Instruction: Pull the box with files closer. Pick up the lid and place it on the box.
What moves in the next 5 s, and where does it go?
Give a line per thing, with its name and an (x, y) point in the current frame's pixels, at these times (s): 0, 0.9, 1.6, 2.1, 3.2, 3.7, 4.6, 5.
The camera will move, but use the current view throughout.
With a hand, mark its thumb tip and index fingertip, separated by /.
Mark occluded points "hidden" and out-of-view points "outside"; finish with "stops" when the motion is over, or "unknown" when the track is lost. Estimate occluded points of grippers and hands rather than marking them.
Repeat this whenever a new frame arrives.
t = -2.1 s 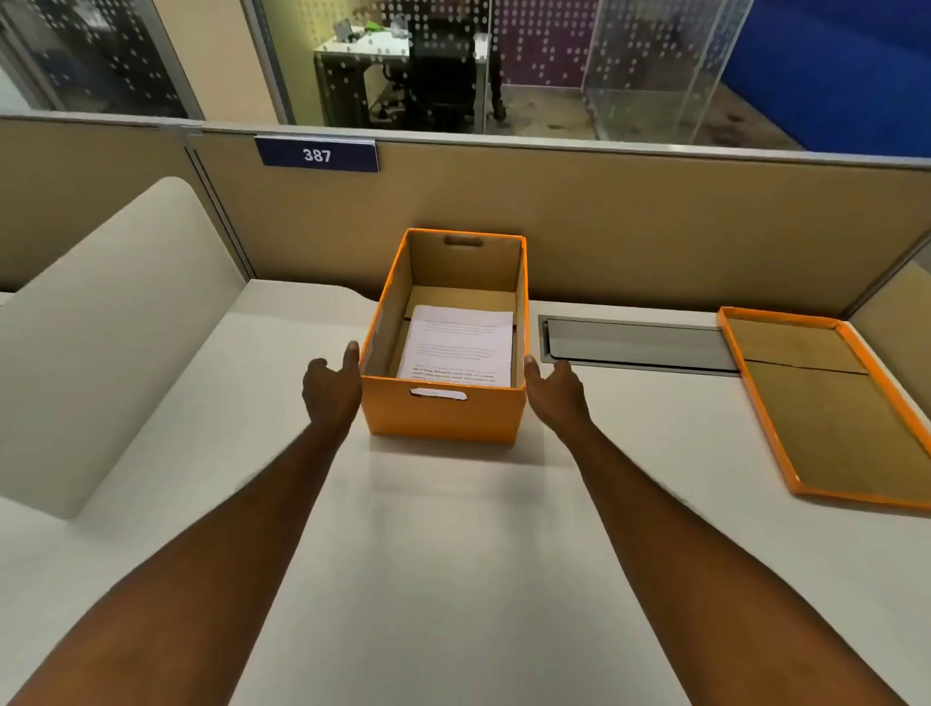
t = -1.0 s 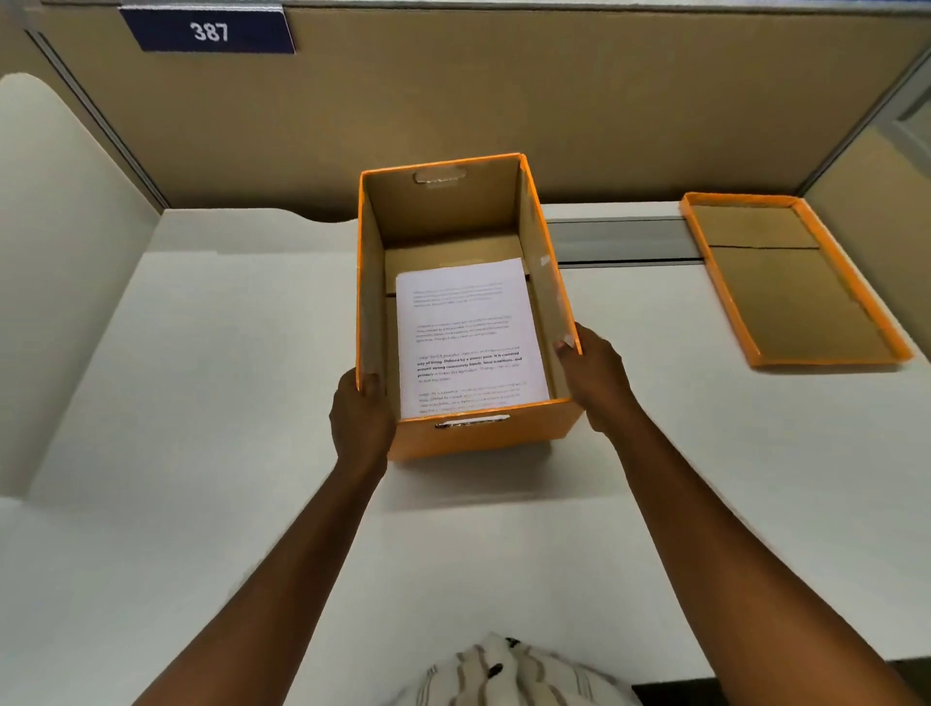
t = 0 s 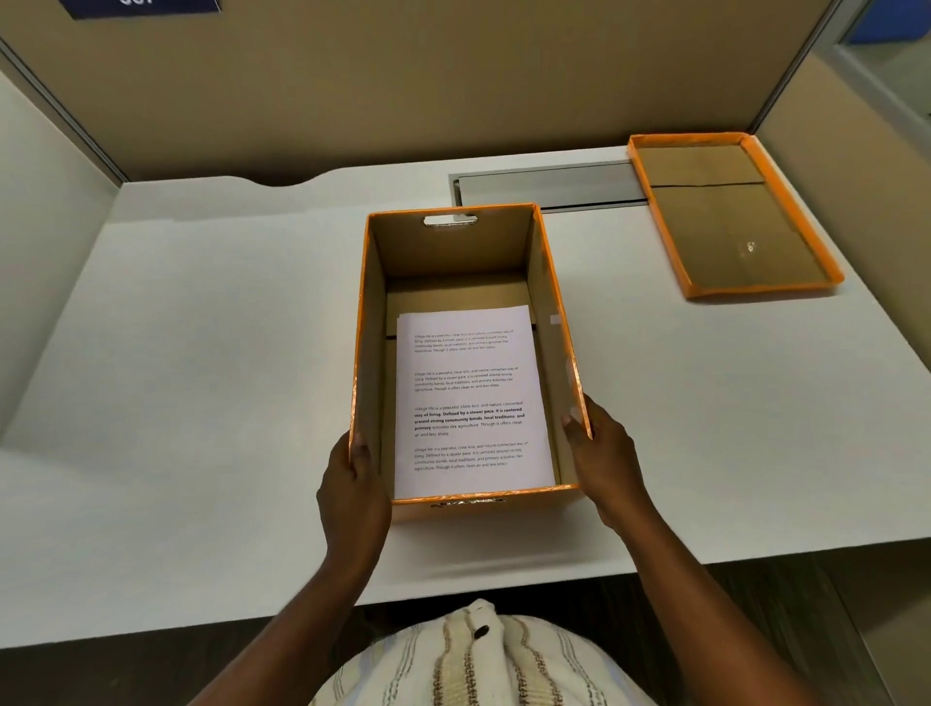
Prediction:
orange cardboard box: (465, 361) (424, 353) stops
orange box lid: (730, 214) (730, 214) (730, 214) (722, 219) (683, 279) (665, 178) (475, 122) (460, 264)
left hand: (354, 435)/(369, 432) (607, 269)/(591, 301) (663, 250)/(648, 271) (696, 261)/(674, 265) (612, 281)/(600, 300) (571, 212)/(525, 226) (444, 104)/(432, 103) (374, 277)/(377, 269)
right hand: (567, 413)/(572, 390) (637, 313)/(646, 312) (735, 237)/(760, 235) (783, 242)/(814, 242) (794, 319)/(797, 325) (839, 157)/(829, 140) (602, 126)/(617, 112) (584, 274)/(590, 277)

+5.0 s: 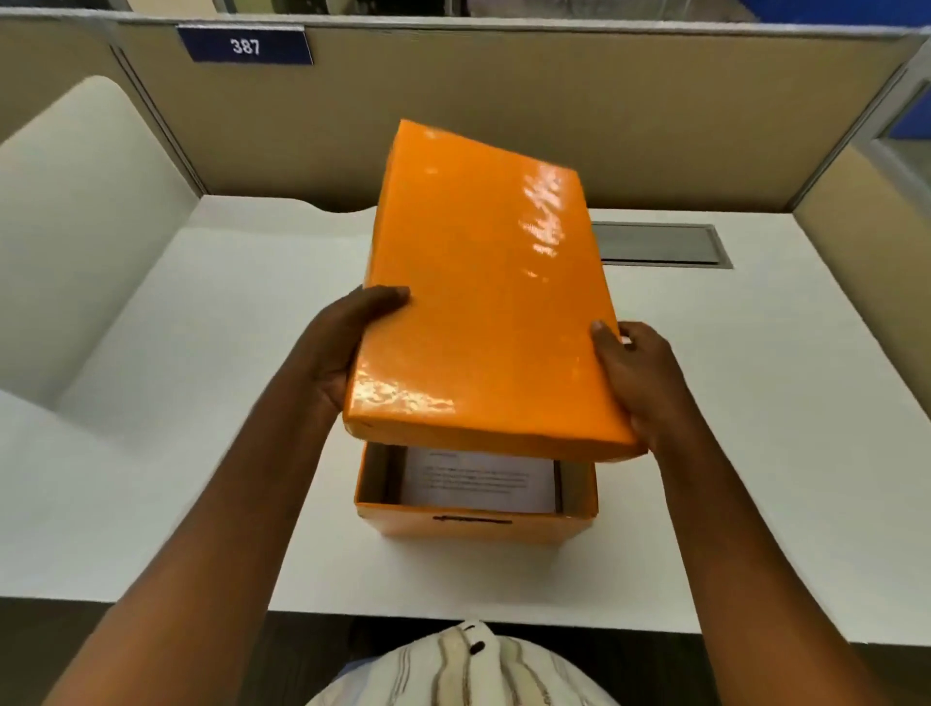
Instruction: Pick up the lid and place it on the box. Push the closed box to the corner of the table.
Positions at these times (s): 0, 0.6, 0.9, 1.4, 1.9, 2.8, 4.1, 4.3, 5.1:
orange cardboard box: (477, 492) (477, 492) (477, 492) (477, 492) (477, 492) (477, 492) (477, 492) (477, 492) (488, 467)
orange box lid: (487, 298) (478, 354) (476, 357) (480, 357) (475, 353) (484, 369) stops
left hand: (407, 298)/(410, 292) (380, 334)/(370, 317) (388, 365)/(362, 332) (393, 364)/(371, 335) (399, 367)/(371, 337) (405, 271)/(385, 258) (409, 256)/(387, 250) (379, 306)/(370, 302) (390, 408)/(379, 377)
right hand: (599, 320)/(606, 324) (580, 365)/(598, 363) (576, 400)/(594, 389) (572, 393)/(585, 387) (566, 385)/(584, 380) (533, 285)/(570, 260) (525, 262)/(562, 236) (552, 298)/(590, 281) (589, 410)/(586, 386)

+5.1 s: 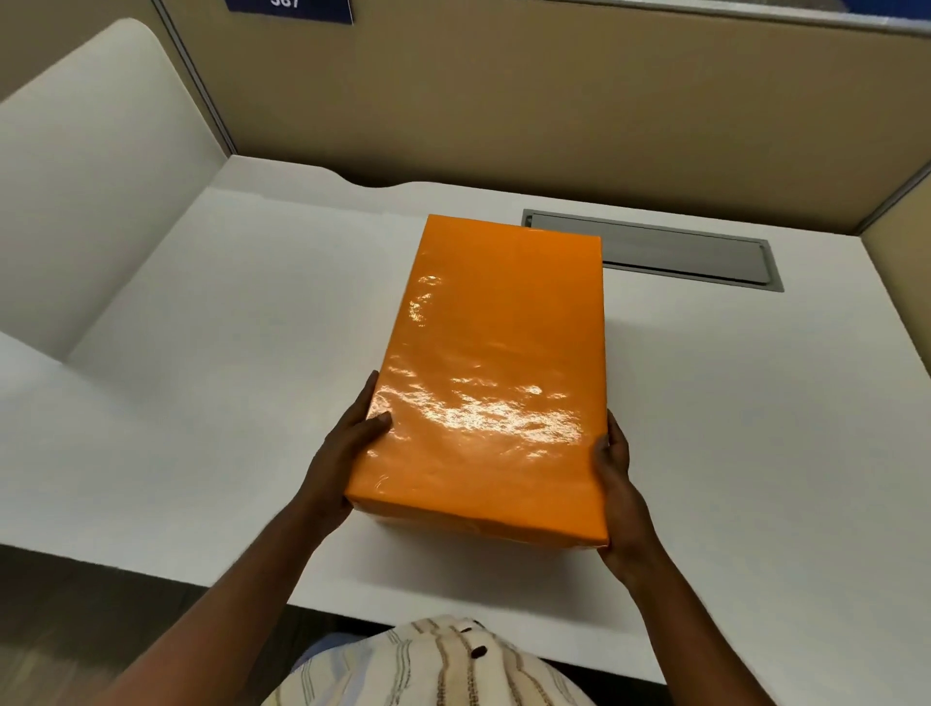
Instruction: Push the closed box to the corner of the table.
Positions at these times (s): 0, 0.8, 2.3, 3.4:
orange cardboard box: (473, 530) (374, 426) (209, 281) (196, 259)
orange box lid: (495, 378) (373, 274) (190, 153) (166, 138)
left hand: (387, 411)/(381, 375) (275, 311)/(276, 287) (110, 183)/(101, 180) (134, 172)/(139, 165)
right hand: (603, 441)/(603, 412) (464, 325)/(475, 307) (253, 186)/(279, 186) (234, 168)/(273, 173)

